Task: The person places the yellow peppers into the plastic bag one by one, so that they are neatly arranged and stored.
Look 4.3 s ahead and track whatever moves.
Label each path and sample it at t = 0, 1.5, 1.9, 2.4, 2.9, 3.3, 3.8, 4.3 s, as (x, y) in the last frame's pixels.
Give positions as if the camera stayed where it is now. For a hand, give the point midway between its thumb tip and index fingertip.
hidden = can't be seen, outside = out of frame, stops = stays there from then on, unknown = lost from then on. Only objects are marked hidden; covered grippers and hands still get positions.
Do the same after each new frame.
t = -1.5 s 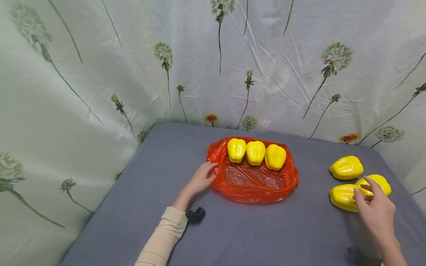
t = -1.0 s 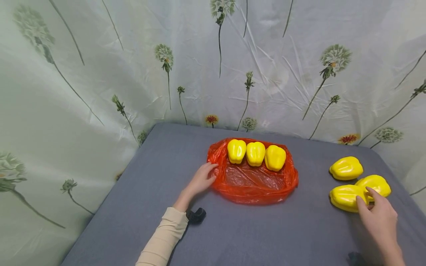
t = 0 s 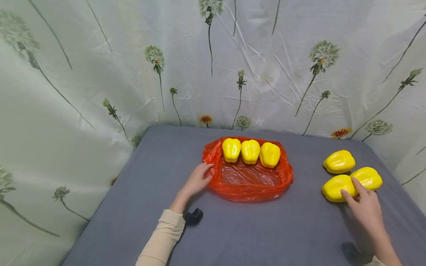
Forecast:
yellow bell pepper: (339, 188) (330, 181) (323, 177) (313, 173) (306, 169) (293, 167) (275, 167) (263, 166)
right hand: (350, 183) (337, 176) (330, 173) (320, 169) (312, 165) (299, 162) (280, 163) (266, 162)

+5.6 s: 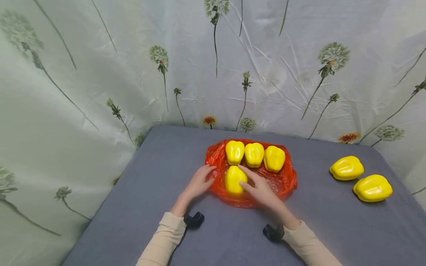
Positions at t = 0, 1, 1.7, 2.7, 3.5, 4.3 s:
right hand: (237, 175) (233, 177) (243, 176) (282, 172) (321, 168) (356, 169)

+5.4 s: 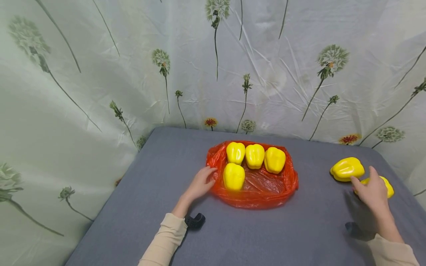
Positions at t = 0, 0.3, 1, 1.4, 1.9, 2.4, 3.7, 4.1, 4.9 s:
yellow bell pepper: (347, 169) (347, 169) (344, 165) (342, 164) (336, 163) (335, 164) (326, 162) (322, 164) (312, 166)
right hand: (365, 172) (362, 169) (354, 161) (349, 163) (342, 161) (339, 160) (329, 160) (325, 162) (315, 166)

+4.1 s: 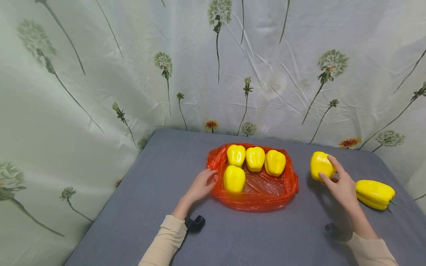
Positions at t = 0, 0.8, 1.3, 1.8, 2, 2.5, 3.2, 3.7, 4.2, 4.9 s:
yellow bell pepper: (322, 166) (312, 168) (301, 169) (289, 172) (283, 173) (268, 177) (259, 184) (257, 184) stops
right hand: (325, 165) (315, 169) (303, 170) (291, 173) (285, 175) (268, 179) (257, 186) (259, 184) (257, 186) (276, 183)

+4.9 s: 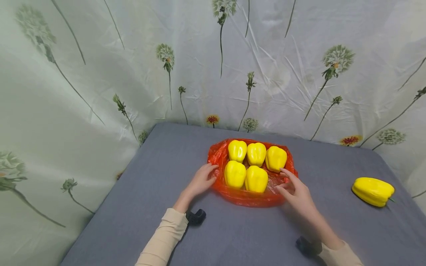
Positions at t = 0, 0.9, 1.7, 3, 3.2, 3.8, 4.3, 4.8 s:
yellow bell pepper: (373, 191) (373, 191) (373, 191) (373, 191) (373, 190) (365, 181) (361, 178) (359, 176)
right hand: (278, 179) (326, 179) (364, 187) (389, 198) (388, 195) (376, 180) (371, 175) (370, 175)

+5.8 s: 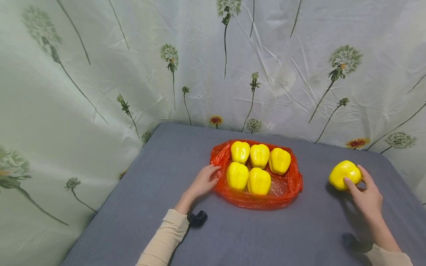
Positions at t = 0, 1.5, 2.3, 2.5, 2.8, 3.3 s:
yellow bell pepper: (345, 175) (320, 173) (296, 171) (291, 174) (285, 180) (282, 185)
right hand: (355, 174) (328, 170) (302, 170) (295, 171) (288, 176) (283, 180)

